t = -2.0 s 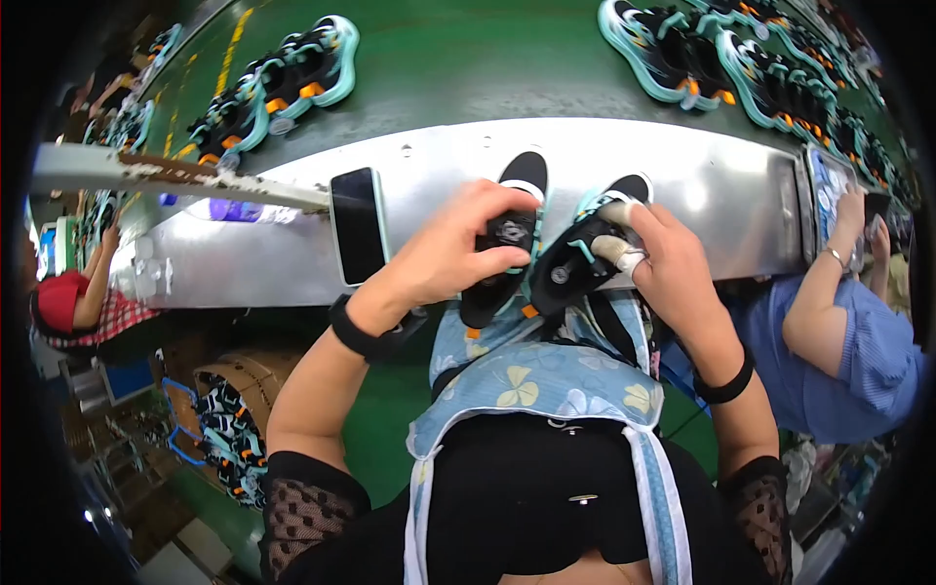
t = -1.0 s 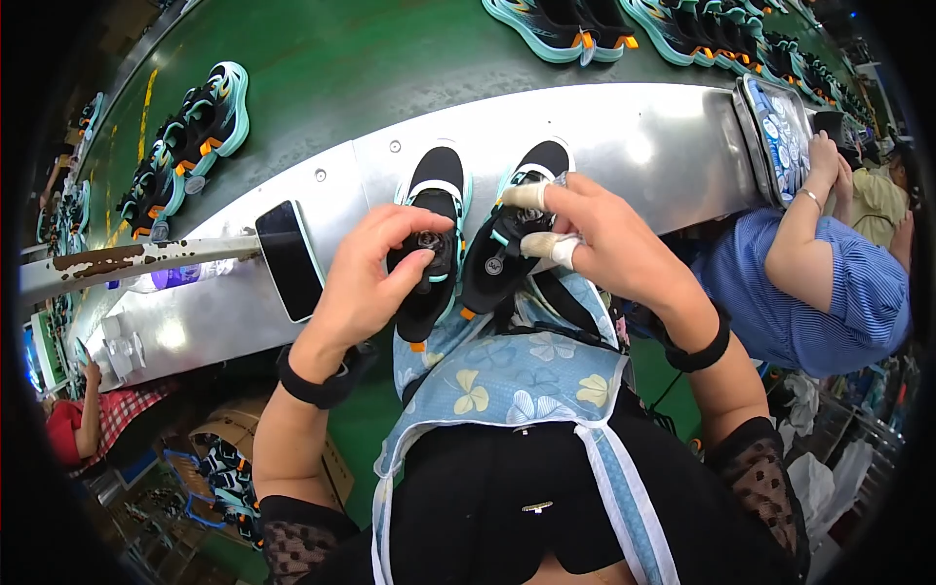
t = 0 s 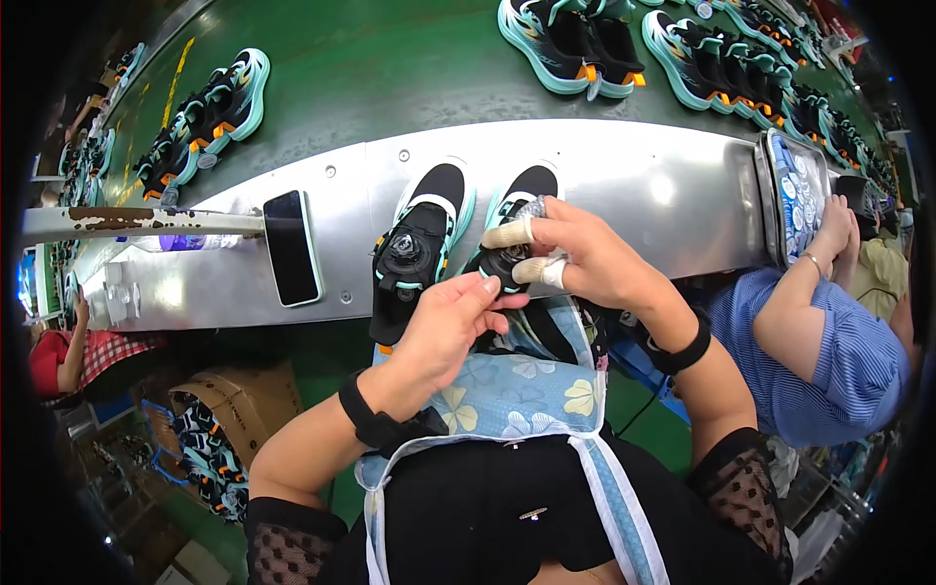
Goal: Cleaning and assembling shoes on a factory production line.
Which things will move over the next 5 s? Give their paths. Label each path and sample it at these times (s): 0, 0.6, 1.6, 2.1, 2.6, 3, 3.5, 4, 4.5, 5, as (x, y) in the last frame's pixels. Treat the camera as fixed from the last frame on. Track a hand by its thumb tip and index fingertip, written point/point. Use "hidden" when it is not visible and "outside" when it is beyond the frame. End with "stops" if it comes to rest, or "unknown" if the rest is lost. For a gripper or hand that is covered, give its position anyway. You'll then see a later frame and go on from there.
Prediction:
black and mint sneaker: (418, 249) (418, 249) (423, 265) (424, 261) (428, 262) (440, 260) (452, 263) (446, 265) (447, 253) (279, 56)
black and mint sneaker: (512, 241) (508, 241) (485, 242) (485, 242) (485, 242) (485, 242) (485, 242) (485, 242) (525, 248) (333, 50)
left hand: (495, 277)/(516, 281) (492, 274)/(514, 282) (441, 297)/(456, 252) (445, 308)/(446, 254) (452, 330)/(469, 293) (483, 324)/(424, 227) (484, 308)/(436, 220) (434, 345)/(427, 300) (511, 360)/(505, 319) (331, 72)/(316, 69)
right hand: (518, 279)/(494, 238) (518, 276)/(501, 244) (470, 218)/(433, 194) (464, 205)/(430, 184) (472, 203)/(448, 184) (443, 297)/(441, 262) (512, 289)/(445, 251) (569, 242)/(554, 193) (549, 288)/(526, 239) (560, 114)/(557, 69)

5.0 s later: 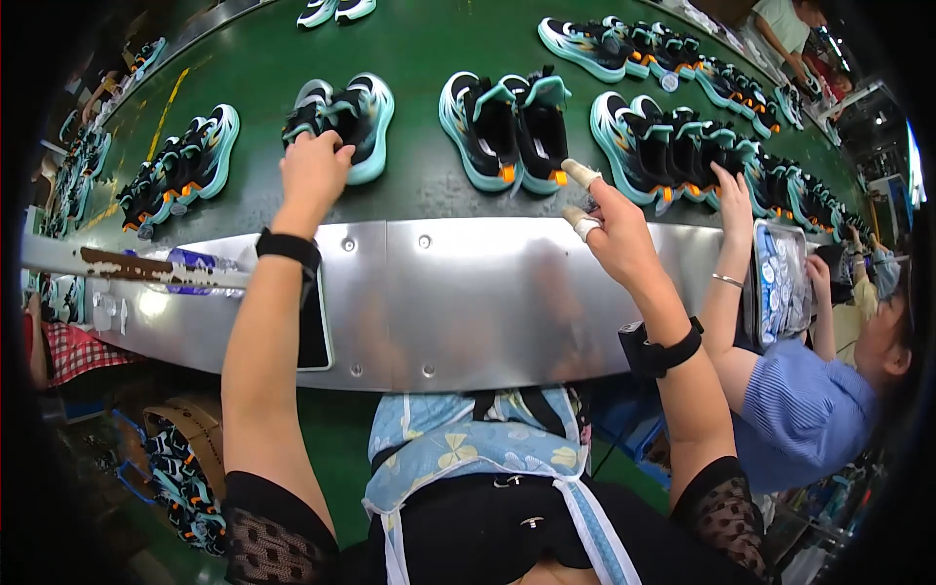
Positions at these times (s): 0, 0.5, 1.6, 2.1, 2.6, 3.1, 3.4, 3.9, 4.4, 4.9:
black and mint sneaker: (309, 124) (282, 154) stops
black and mint sneaker: (361, 127) (339, 143) stops
black and mint sneaker: (480, 132) (466, 241) (440, 295) (440, 295) (449, 292) (462, 289) (461, 341) (469, 344) (470, 348) (477, 354)
black and mint sneaker: (543, 132) (546, 267) (528, 364) (533, 360) (526, 381) (526, 381) (531, 363) (536, 369) (537, 367) (544, 373)
left hand: (357, 145)/(343, 138) (474, 294)/(476, 273) (517, 392)/(513, 415) (512, 396)/(512, 405) (414, 294)/(396, 303) (456, 325)/(443, 324) (446, 372)/(447, 367) (477, 355)/(496, 336) (475, 354)/(488, 313) (478, 361)/(495, 315)
right hand: (567, 215)/(569, 169) (559, 342)/(558, 312) (545, 394)/(523, 355) (557, 384)/(555, 347) (485, 305)/(429, 287) (480, 305)/(458, 263) (567, 386)/(535, 356) (543, 394)/(561, 365) (559, 392)/(579, 373) (554, 393)/(567, 368)

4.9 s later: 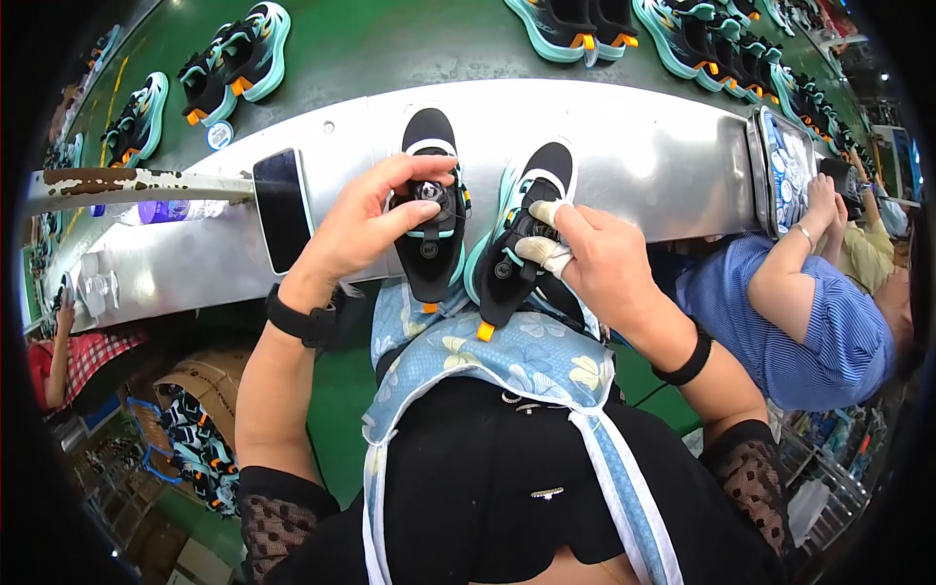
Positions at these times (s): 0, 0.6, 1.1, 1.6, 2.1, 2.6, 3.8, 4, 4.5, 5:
black and mint sneaker: (430, 205) (438, 211) (455, 203) (455, 203) (457, 203) (450, 217) (271, 50) stops
black and mint sneaker: (521, 237) (519, 236) (536, 225) (538, 238) (327, 18) stops
black and mint sneaker: (551, 25) (551, 25) (551, 25) (551, 25) (551, 25) (551, 25) outside (457, 112) (428, 177) (428, 177)
black and mint sneaker: (611, 25) (611, 25) (611, 25) (611, 25) (611, 25) (611, 25) outside (542, 132) (520, 202) (537, 219)
left hand: (437, 220)/(451, 169) (434, 207)/(448, 170) (520, 250)/(539, 268) (487, 238)/(482, 230) (475, 228)/(481, 176) (468, 246)/(475, 210) (553, 44)/(547, 30) (489, 206)/(493, 189) (507, 280)/(511, 280) (517, 249)/(513, 265)
right hand: (530, 251)/(540, 221) (538, 246)/(535, 213) (550, 249)/(539, 211) (562, 244)/(544, 210) (505, 175)/(465, 136) (492, 174)/(464, 139) (592, 263)/(574, 228) (629, 225)/(615, 209) (523, 236)/(489, 182) (567, 253)/(529, 215)

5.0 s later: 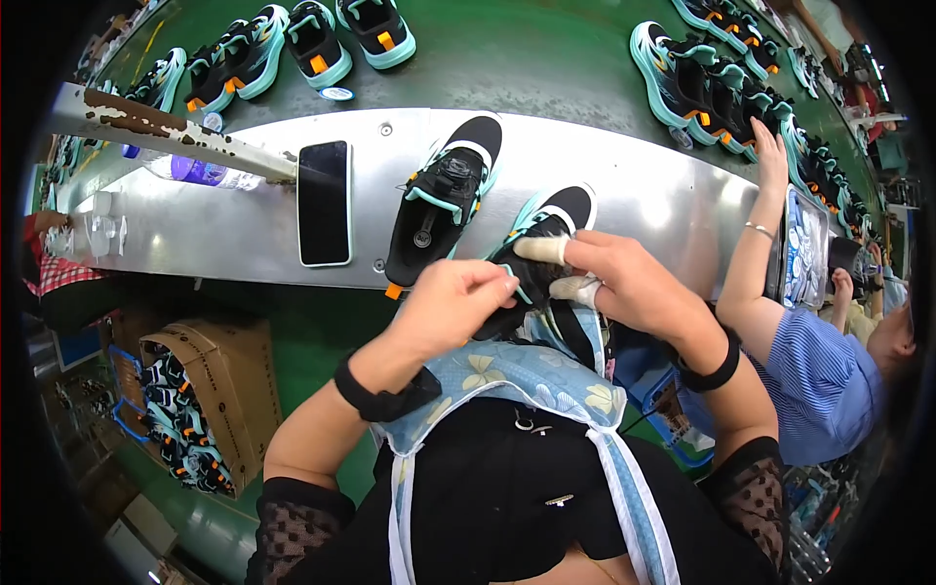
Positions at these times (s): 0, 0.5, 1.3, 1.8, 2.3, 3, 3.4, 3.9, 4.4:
black and mint sneaker: (443, 202) (450, 197) (463, 229) (497, 221) (508, 222) (545, 228) (549, 235) (563, 236) (566, 234)
black and mint sneaker: (538, 256) (518, 277) (537, 276) (559, 263) (579, 268) (603, 269) (602, 272) (607, 274) (624, 272)
left hand: (515, 281)/(508, 296) (423, 239)/(434, 240) (484, 237)/(485, 222) (517, 261)/(514, 226) (521, 250)/(531, 222) (553, 254)/(568, 229) (554, 255)/(568, 226) (547, 246)/(582, 216) (605, 290)/(614, 308)
right hand: (562, 292)/(531, 251) (478, 218)/(426, 169) (566, 303)/(539, 267) (547, 289)/(553, 254) (557, 300)/(566, 268) (590, 284)/(614, 274) (606, 293)/(628, 268) (631, 289)/(629, 248) (630, 298)/(629, 265)

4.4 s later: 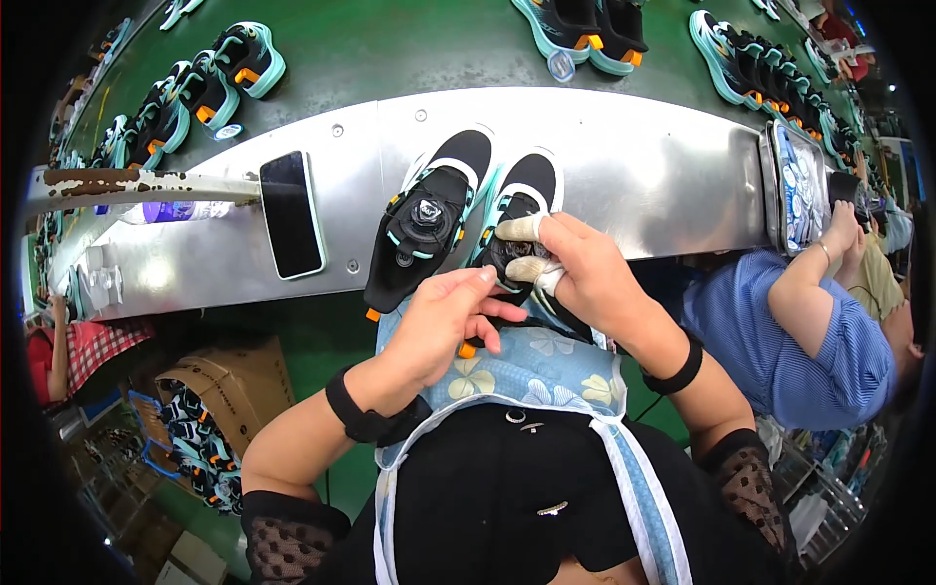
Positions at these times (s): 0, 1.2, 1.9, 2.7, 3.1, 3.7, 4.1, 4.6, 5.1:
black and mint sneaker: (429, 216) (458, 218) (449, 252) (450, 246) (453, 254) (450, 253) (443, 248) (374, 142) (234, 109)
black and mint sneaker: (515, 241) (538, 235) (538, 235) (538, 235) (538, 235) (538, 235) (538, 235) (458, 149) (331, 12)
black and mint sneaker: (557, 25) (557, 25) (557, 25) (557, 25) (557, 25) (557, 25) (557, 25) (557, 25) (474, 2)
black and mint sneaker: (617, 32) (617, 32) (617, 32) (617, 32) (617, 32) (617, 32) (617, 32) (617, 32) (550, 19)
left hand: (490, 266)/(513, 282) (474, 243)/(475, 196) (466, 301)/(497, 243) (469, 310)/(432, 210) (469, 308)/(441, 215) (463, 316)/(415, 224) (446, 359)/(449, 327) (423, 228)/(411, 203) (510, 52)/(496, 38)
right hand: (520, 269)/(509, 234) (488, 167)/(479, 132) (473, 180)/(456, 147) (442, 296)/(432, 250) (472, 295)/(431, 247) (497, 278)/(454, 227) (442, 280)/(436, 249) (613, 190)/(599, 166) (557, 66)/(556, 37)

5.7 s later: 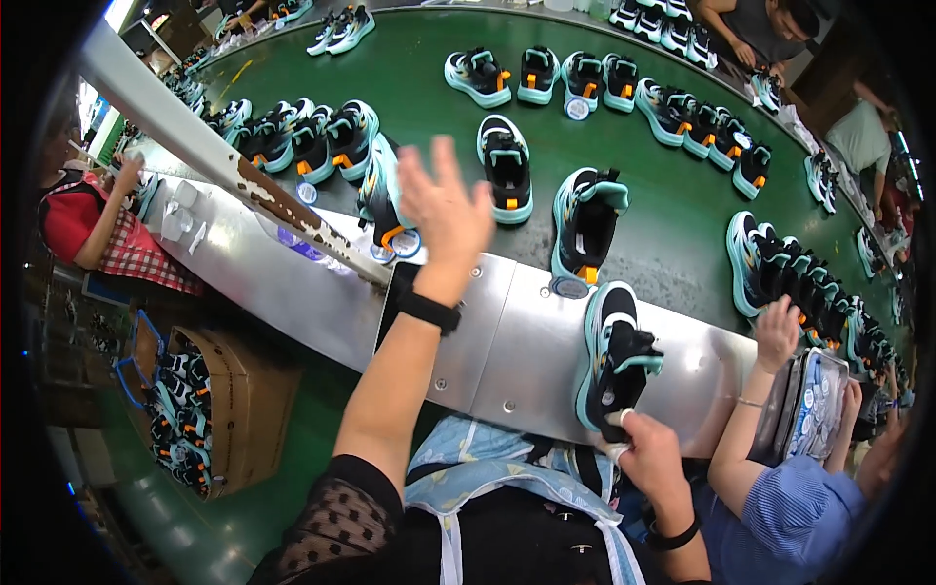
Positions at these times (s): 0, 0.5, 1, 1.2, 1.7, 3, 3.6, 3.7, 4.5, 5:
black and mint sneaker: (386, 197) (447, 158) (428, 163) stops
black and mint sneaker: (585, 227) (585, 227) (594, 269) (536, 341) (564, 384) (564, 384) (562, 348) (566, 345) (575, 349) (572, 383)
black and mint sneaker: (614, 363) (618, 367) (635, 387) (589, 405) (586, 409) (626, 441) (602, 469) stops
left hand: (478, 184)/(440, 140) (482, 179)/(480, 138) (598, 325)/(591, 289) (500, 401)/(507, 372) (562, 459)/(570, 459) (625, 499)/(634, 477) (548, 369)/(537, 346) (550, 351)/(540, 329) (578, 359)/(556, 369) (616, 440)/(600, 417)
right hand: (603, 443)/(614, 425) (618, 451)/(613, 428) (617, 445)/(626, 429) (556, 499)/(557, 461) (611, 426)/(574, 384) (632, 509)/(631, 480) (629, 357)/(616, 301) (601, 362)/(576, 311) (592, 377)/(577, 327) (627, 447)/(606, 427)

